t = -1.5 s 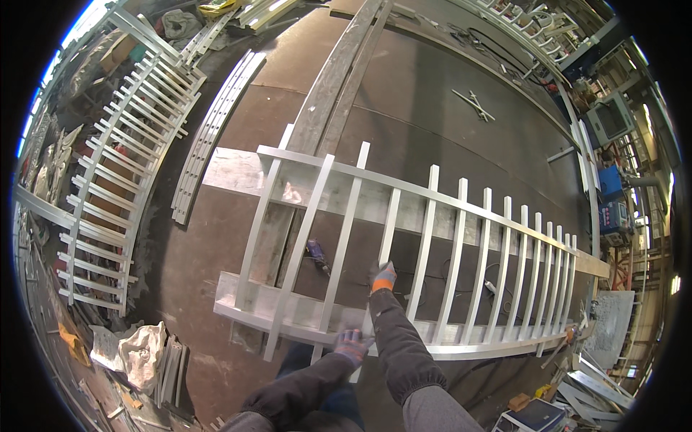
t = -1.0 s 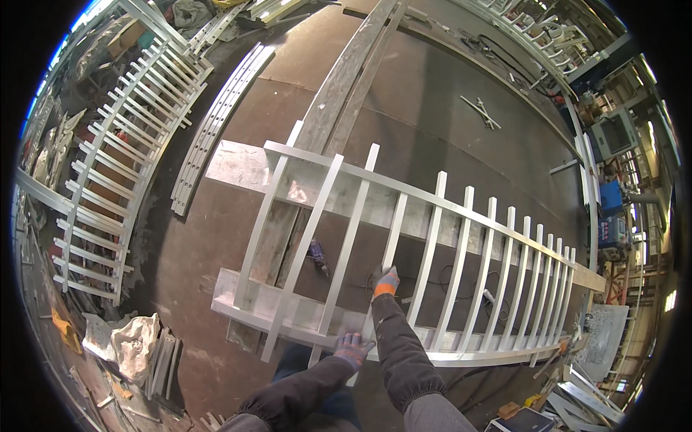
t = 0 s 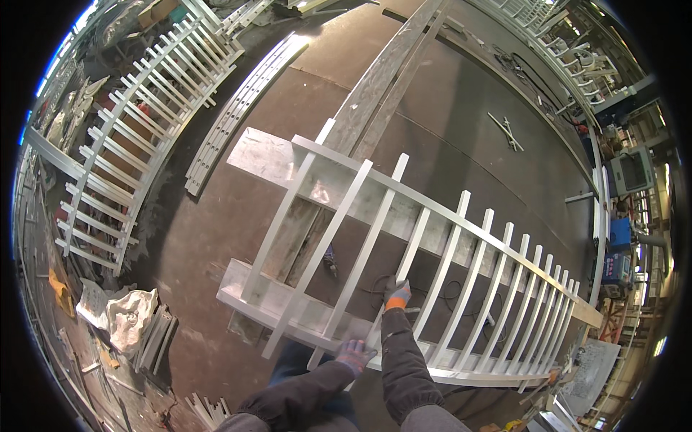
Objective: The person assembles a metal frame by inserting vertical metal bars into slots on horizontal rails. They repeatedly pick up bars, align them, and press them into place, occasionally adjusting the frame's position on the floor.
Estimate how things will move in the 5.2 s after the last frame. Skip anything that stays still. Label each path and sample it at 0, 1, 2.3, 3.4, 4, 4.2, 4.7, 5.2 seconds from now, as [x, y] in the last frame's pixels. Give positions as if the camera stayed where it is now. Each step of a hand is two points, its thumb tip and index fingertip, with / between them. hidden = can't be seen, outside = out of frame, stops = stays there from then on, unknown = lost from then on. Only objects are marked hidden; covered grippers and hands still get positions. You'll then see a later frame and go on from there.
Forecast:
left hand: [363, 362]/[374, 351] [363, 360]/[372, 351] [368, 357]/[376, 351] [365, 365]/[350, 366] [367, 345]/[358, 352] [368, 349]/[362, 350] [297, 316]/[287, 304] [303, 314]/[301, 300]
right hand: [397, 276]/[396, 280] [414, 225]/[425, 222] [417, 217]/[434, 213] [425, 205]/[435, 187] [422, 207]/[430, 187] [431, 202]/[433, 187] [394, 315]/[392, 307] [369, 336]/[372, 329]

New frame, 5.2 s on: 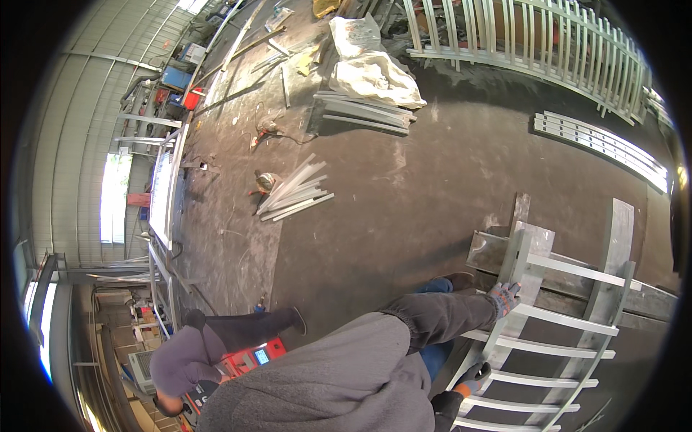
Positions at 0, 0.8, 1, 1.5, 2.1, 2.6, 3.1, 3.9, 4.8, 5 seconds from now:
square metal bar: [551, 316] [520, 353] [519, 354] [515, 336] [427, 320] [426, 291] [456, 261] [454, 266] [478, 275] [464, 273]
left hand: [507, 307]/[515, 299] [472, 358]/[474, 352] [472, 353]/[473, 350] [475, 357]/[479, 340] [480, 326]/[481, 321] [456, 305]/[466, 298] [479, 285]/[482, 275] [494, 297]/[512, 297] [493, 298]/[507, 300] [492, 299]/[508, 302]
right hand: [482, 365]/[485, 364] [473, 364]/[465, 347] [472, 366]/[464, 353] [436, 356]/[431, 357] [355, 312]/[358, 320] [377, 278]/[384, 282] [415, 240]/[413, 242] [412, 255]/[415, 258] [430, 253]/[433, 262] [403, 250]/[399, 254]

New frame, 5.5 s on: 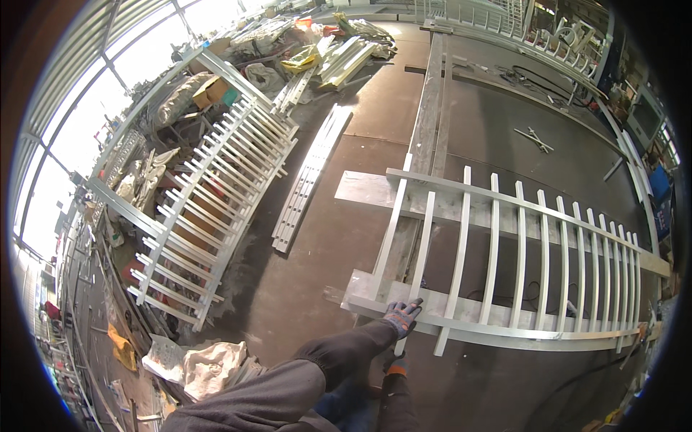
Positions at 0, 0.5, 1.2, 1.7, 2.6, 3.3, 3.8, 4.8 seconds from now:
square metal bar: [418, 270] [420, 280] [422, 275] [426, 264] [427, 262] [423, 258] [425, 265] [426, 256]
left hand: [413, 325]/[420, 308] [412, 328]/[420, 312] [402, 370]/[392, 361] [407, 359]/[394, 352] [405, 357]/[396, 352] [403, 358]/[393, 353] [405, 359]/[396, 354] [404, 338]/[413, 319]
right hand: [387, 350]/[393, 349] [434, 313]/[437, 302] [426, 221]/[438, 217] [430, 208]/[441, 205] [430, 209]/[441, 204] [427, 208]/[439, 205] [429, 210]/[441, 206] [446, 196]/[448, 181]

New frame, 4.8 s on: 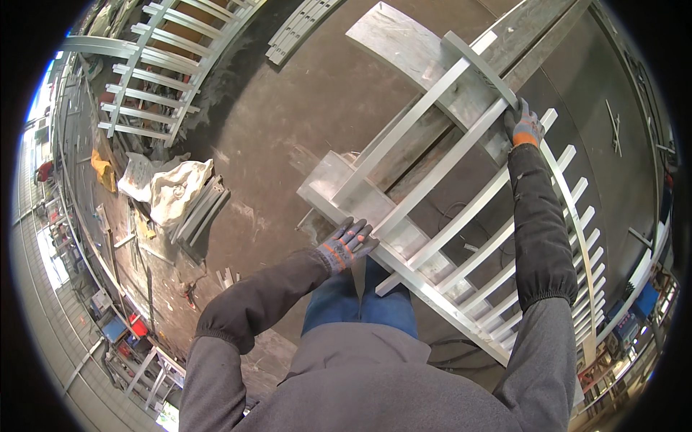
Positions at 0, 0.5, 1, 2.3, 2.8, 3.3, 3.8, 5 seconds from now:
square metal bar: [435, 176] [458, 152] [453, 157] stops
left hand: [356, 257]/[377, 242] [360, 248]/[379, 238] [356, 243]/[377, 235] [370, 230]/[389, 219] [290, 267]/[289, 263] [325, 323]/[329, 322] [281, 307]/[287, 306] [247, 261]/[251, 263]
right hand: [505, 115]/[520, 99] [504, 117]/[516, 103] [460, 227]/[466, 219] [381, 307]/[382, 304] [417, 312]/[416, 309] [441, 324]/[441, 321] [383, 284]/[386, 281] [308, 143]/[317, 143]

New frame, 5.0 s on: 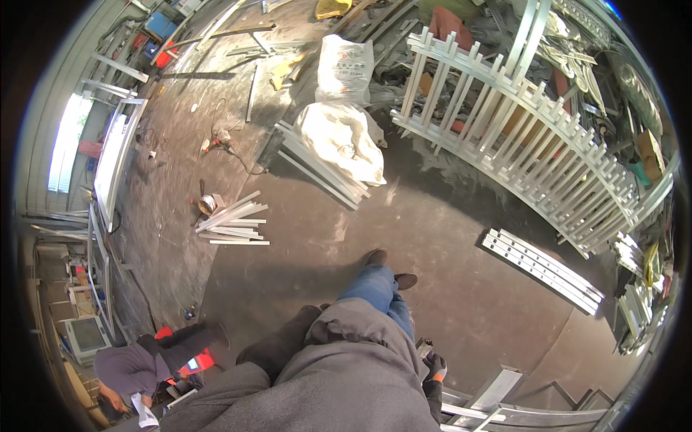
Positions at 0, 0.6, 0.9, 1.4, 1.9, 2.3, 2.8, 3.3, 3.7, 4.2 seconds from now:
metal fence frame: [476, 421] [476, 421] [476, 421] [476, 421] [476, 421] [476, 421] [476, 421] [476, 421] [476, 421] [398, 420]
left hand: [324, 310]/[323, 315] [338, 284]/[336, 289] [322, 267]/[319, 272] [383, 233]/[378, 235] [375, 266]/[370, 265] [365, 269]/[359, 267] [370, 395]/[382, 398] [364, 417]/[375, 417] [371, 405]/[379, 408] outside
right hand: [437, 353]/[435, 352] [424, 342]/[425, 338] [419, 335]/[420, 331] [343, 335]/[340, 332] [317, 335]/[317, 331] [322, 369]/[322, 365] [283, 343]/[282, 340] [250, 371]/[253, 367] [275, 428]/[277, 427] outside

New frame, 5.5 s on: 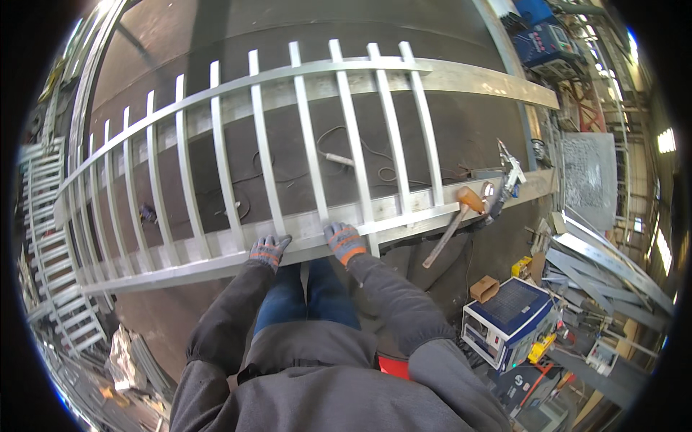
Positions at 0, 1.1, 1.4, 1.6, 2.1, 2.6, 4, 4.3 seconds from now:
metal fence frame: [205, 178] [199, 169] [192, 168] stops
red-framed glasses: [487, 194] [487, 194] [487, 194] [476, 193] [468, 242] [393, 290] hidden hidden
left hand: [278, 250]/[288, 236] [269, 256]/[268, 239] [296, 263]/[286, 252] [350, 265]/[342, 255] [460, 250]/[453, 223] [382, 293]/[375, 280] unknown
right hand: [334, 237]/[330, 229] [404, 224]/[392, 216] [473, 207]/[481, 202] [482, 196]/[480, 196] [466, 254]/[471, 247] [417, 305]/[420, 290] unknown

